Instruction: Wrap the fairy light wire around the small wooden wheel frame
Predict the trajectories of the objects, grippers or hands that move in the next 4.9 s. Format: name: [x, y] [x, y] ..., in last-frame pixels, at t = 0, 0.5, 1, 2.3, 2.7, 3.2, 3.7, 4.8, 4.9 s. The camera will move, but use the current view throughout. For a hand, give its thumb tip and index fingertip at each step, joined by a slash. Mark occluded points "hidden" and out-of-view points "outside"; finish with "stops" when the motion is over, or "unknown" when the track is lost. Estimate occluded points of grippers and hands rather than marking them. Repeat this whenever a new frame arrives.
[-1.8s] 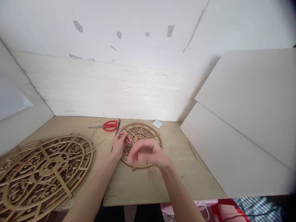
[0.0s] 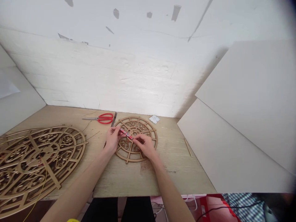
right hand: [132, 140]/[132, 140] [133, 141]/[131, 138] [133, 141]/[130, 138] [148, 135]/[148, 141] [155, 129]/[151, 130] [155, 129]/[155, 128] [159, 128]/[159, 129] [135, 140]/[136, 139] [135, 139]/[137, 138]

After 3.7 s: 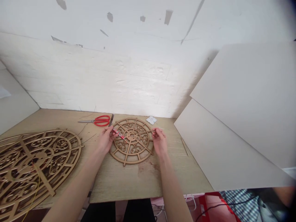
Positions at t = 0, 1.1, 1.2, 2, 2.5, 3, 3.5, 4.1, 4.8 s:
red and white glue tube: [119, 134] [125, 133] [126, 133] [127, 135] [127, 133] [127, 134] [127, 134] [132, 131] [134, 131]
left hand: [113, 126]/[112, 129] [120, 127]/[115, 131] [120, 127]/[115, 131] [121, 128]/[117, 132] [120, 127]/[116, 132] [120, 128]/[117, 132] [122, 128]/[120, 131] [124, 129]/[122, 129] [126, 132]/[126, 127]
right hand: [156, 129]/[156, 129] [132, 141]/[133, 141] [132, 141]/[134, 140] [132, 142]/[132, 137] [135, 138]/[136, 138] [134, 139]/[134, 136] [134, 141]/[130, 136] [141, 137]/[138, 134] [144, 136]/[141, 134]

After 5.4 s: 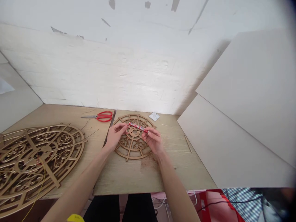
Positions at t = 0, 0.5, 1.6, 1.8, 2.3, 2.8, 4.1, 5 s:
red and white glue tube: [138, 127] [140, 127] [134, 132] stops
left hand: [129, 126]/[128, 126] [126, 130]/[128, 131] [129, 127]/[126, 127] [129, 127]/[127, 128] [128, 127]/[126, 127] [124, 124]/[123, 125] [122, 126]/[123, 124] [128, 126]/[125, 125]
right hand: [147, 133]/[145, 131] [149, 132]/[147, 129] [142, 135]/[139, 133] [142, 135]/[139, 133] stops

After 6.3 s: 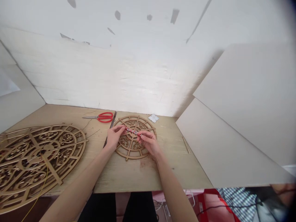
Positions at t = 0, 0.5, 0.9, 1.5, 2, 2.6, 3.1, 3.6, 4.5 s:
red and white glue tube: [133, 131] [132, 131] [133, 131] [133, 132] [130, 134] [124, 133] stops
left hand: [127, 127]/[125, 126] [127, 127]/[125, 127] [127, 126]/[126, 126] [128, 127]/[126, 127] [127, 129]/[122, 126] [124, 124]/[119, 125] stops
right hand: [140, 137]/[138, 135] [140, 137]/[137, 134] [141, 136]/[139, 134] [139, 137]/[137, 135] [137, 138]/[134, 136] [145, 132]/[147, 122] [144, 135]/[140, 134] [141, 135]/[142, 138] [145, 133]/[146, 134]

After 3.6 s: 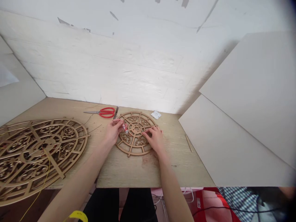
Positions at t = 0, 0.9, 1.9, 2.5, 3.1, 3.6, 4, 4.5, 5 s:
right hand: [144, 131]/[145, 134] [148, 129]/[149, 131] [146, 133]/[143, 131] [146, 135]/[144, 132] [148, 133]/[147, 129] [144, 134]/[144, 129] [148, 130]/[147, 129] [157, 125]/[156, 125] [163, 124]/[163, 124]

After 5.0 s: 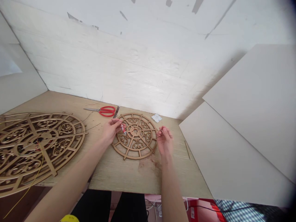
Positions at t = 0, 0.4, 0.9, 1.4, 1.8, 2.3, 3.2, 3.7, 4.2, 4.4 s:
red and white glue tube: [123, 128] [123, 128] [128, 132] [129, 133] [127, 132] [130, 132] [135, 129] stops
left hand: [122, 121]/[119, 121] [123, 121]/[119, 121] [128, 123]/[123, 124] [129, 123]/[124, 125] [130, 124]/[125, 126] [129, 123]/[126, 125] [129, 122]/[126, 122] [129, 123]/[126, 122] [131, 124]/[128, 123] [132, 125]/[129, 125]
right hand: [163, 128]/[163, 128] [158, 129]/[157, 128] [131, 140]/[134, 136] [130, 140]/[132, 136] [129, 141]/[126, 134] [134, 139]/[132, 134] [144, 138]/[141, 133] stops

